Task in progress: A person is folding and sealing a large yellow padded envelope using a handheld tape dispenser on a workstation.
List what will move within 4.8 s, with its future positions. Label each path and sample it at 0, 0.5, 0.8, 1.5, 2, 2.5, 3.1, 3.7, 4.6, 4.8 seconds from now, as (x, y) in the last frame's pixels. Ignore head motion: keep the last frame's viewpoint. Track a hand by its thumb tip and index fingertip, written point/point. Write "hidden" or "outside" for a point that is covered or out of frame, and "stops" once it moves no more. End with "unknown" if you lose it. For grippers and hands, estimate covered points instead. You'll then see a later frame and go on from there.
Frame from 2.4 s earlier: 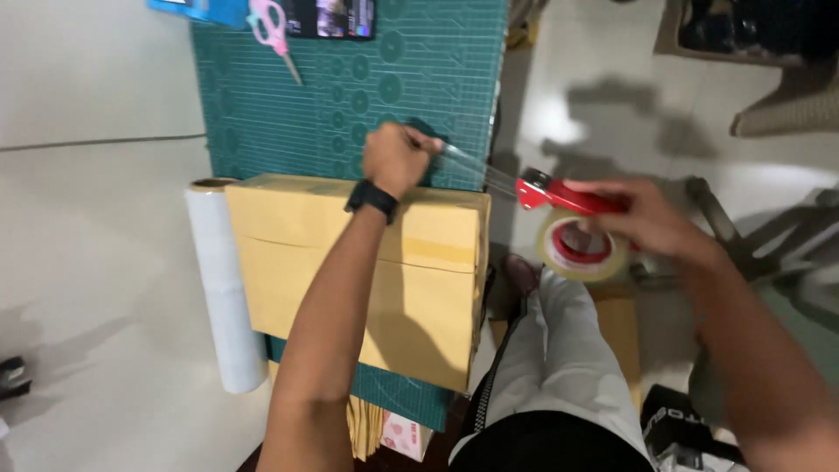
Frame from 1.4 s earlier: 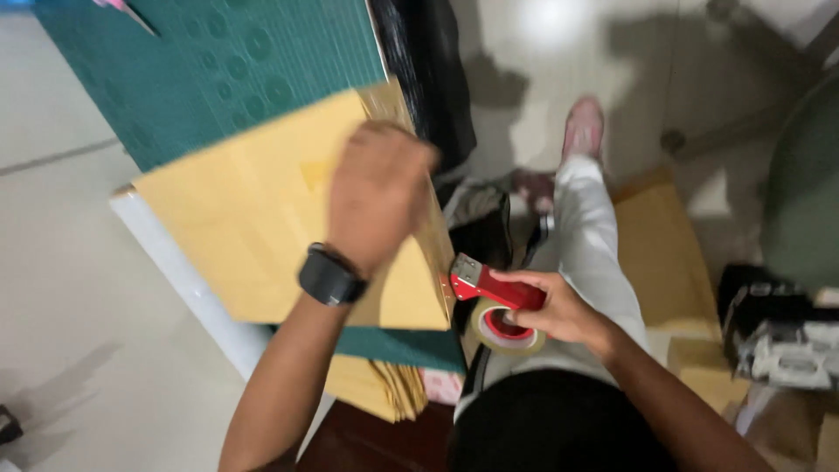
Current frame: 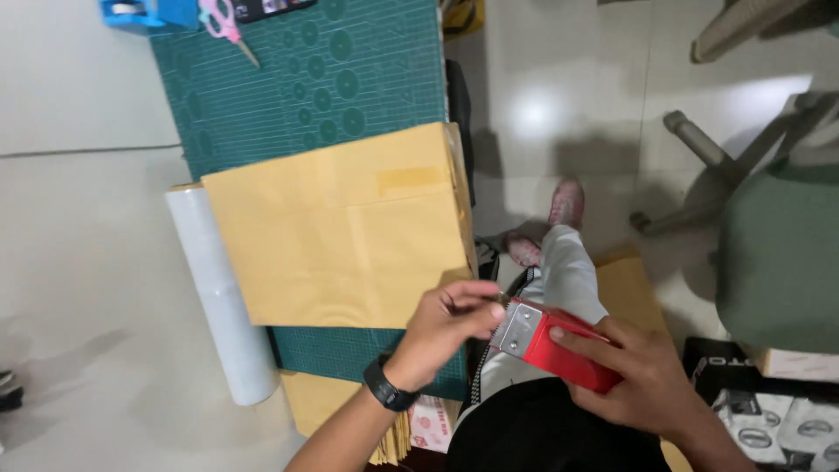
red handheld tape dispenser with clear tape roll: (553, 344) (513, 277) (565, 141) (511, 205) (514, 332) (514, 367) (463, 403) (685, 375) outside outside
left hand: (502, 312)/(501, 291) (452, 222)/(454, 224) (385, 75)/(388, 78) (385, 136)/(366, 117) (514, 279)/(494, 259) (493, 330)/(503, 310) (481, 343)/(495, 314) (440, 317)/(466, 311) (428, 139)/(430, 134) (438, 142)/(437, 138)
right hand: (569, 375)/(554, 333) (539, 317)/(520, 263) (574, 137)/(548, 101) (517, 207)/(500, 160) (516, 334)/(504, 290) (514, 359)/(494, 327) (465, 403)/(441, 366) (703, 386)/(704, 323) outside outside

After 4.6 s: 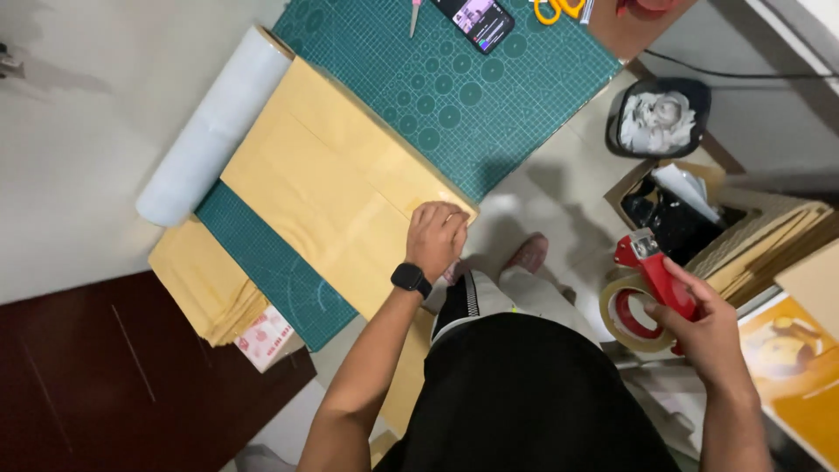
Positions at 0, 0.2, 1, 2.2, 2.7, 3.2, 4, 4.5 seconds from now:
red handheld tape dispenser with clear tape roll: (649, 292) (642, 283) (581, 269) (459, 276) (525, 183) (511, 187) (497, 175) (492, 172)
left hand: (463, 220)/(466, 219) (465, 224)/(467, 223) (467, 258)/(466, 242) (359, 358)/(361, 360) (367, 317)/(373, 321) (382, 302)/(385, 301) (424, 216)/(388, 215) (497, 198)/(476, 176)
right hand: (649, 310)/(667, 260) (644, 299)/(660, 249) (592, 309)/(582, 245) (500, 287)/(451, 276) (568, 187)/(511, 175) (548, 188)/(505, 179) (529, 176)/(503, 166) (518, 178)/(489, 171)

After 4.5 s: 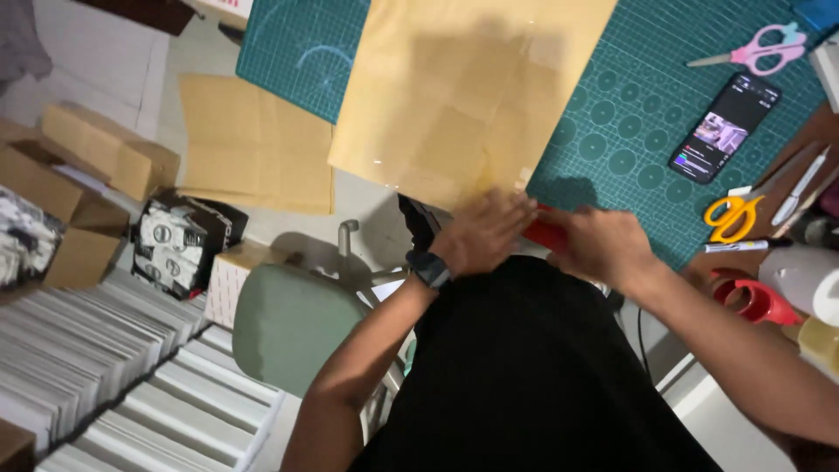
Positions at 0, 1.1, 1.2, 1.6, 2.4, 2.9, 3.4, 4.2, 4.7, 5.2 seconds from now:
red handheld tape dispenser with clear tape roll: (548, 228) (529, 220) (510, 194) (472, 139) (512, 58) (514, 59) (521, 53) (436, 240) (446, 293) (431, 249)
left hand: (522, 242)/(540, 215) (505, 160)/(506, 170) (489, 133)/(484, 148) outside outside outside outside (471, 174)/(488, 168) (419, 243)/(412, 241) (472, 202)/(474, 206)
right hand: (552, 259)/(547, 222) (516, 261)/(540, 218) (489, 238)/(521, 190) (442, 177)/(494, 137) (478, 52)/(524, 67) (481, 53)/(524, 70) (491, 46)/(527, 60) (422, 246)/(439, 247) (435, 288)/(457, 287) (400, 270)/(451, 252)

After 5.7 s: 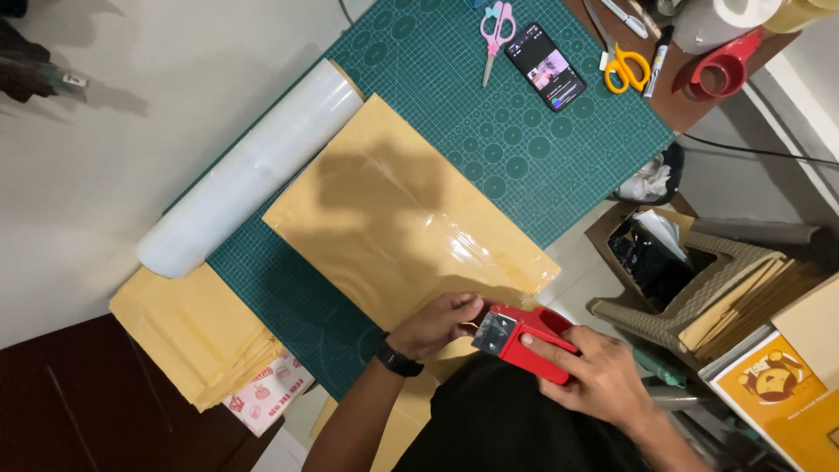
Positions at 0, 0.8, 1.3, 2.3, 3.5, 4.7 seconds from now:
red handheld tape dispenser with clear tape roll: (524, 344) (570, 360) (532, 336) (422, 236) (444, 252) (661, 356)
left hand: (483, 300)/(503, 307) (527, 322)/(522, 328) (482, 292)/(479, 300) (322, 120)/(316, 125) (354, 133)/(346, 135) (551, 328)/(562, 306)
right hand: (540, 372)/(530, 337) (583, 386)/(577, 357) (551, 366)/(539, 325) (426, 272)/(428, 222) (442, 287)/(445, 242) (656, 363)/(656, 336)

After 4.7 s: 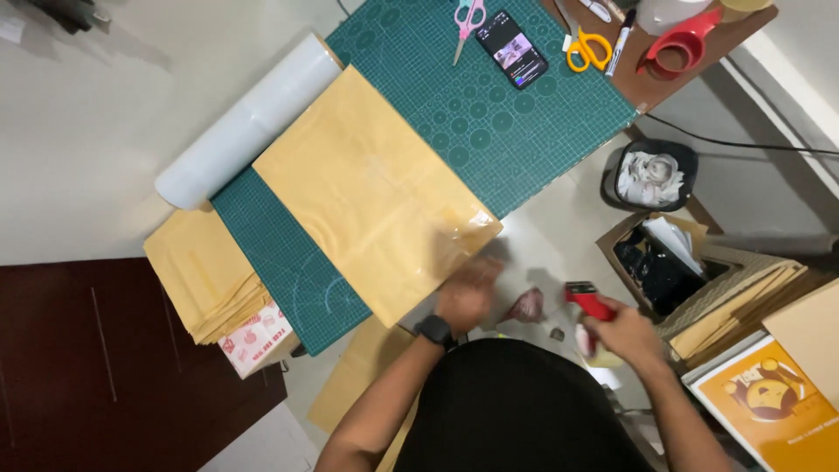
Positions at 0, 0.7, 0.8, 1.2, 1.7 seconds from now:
red handheld tape dispenser with clear tape roll: (593, 319) (590, 336) (592, 338) (587, 315) (546, 206)
left hand: (492, 287)/(504, 265) (491, 278)/(492, 270) (490, 296)/(493, 293) (322, 287)/(328, 280) (339, 247)/(337, 251)
right hand: (582, 322)/(595, 302) (591, 351)/(600, 318) (592, 351)/(602, 319) (584, 327)/(600, 295) (550, 228)/(555, 192)

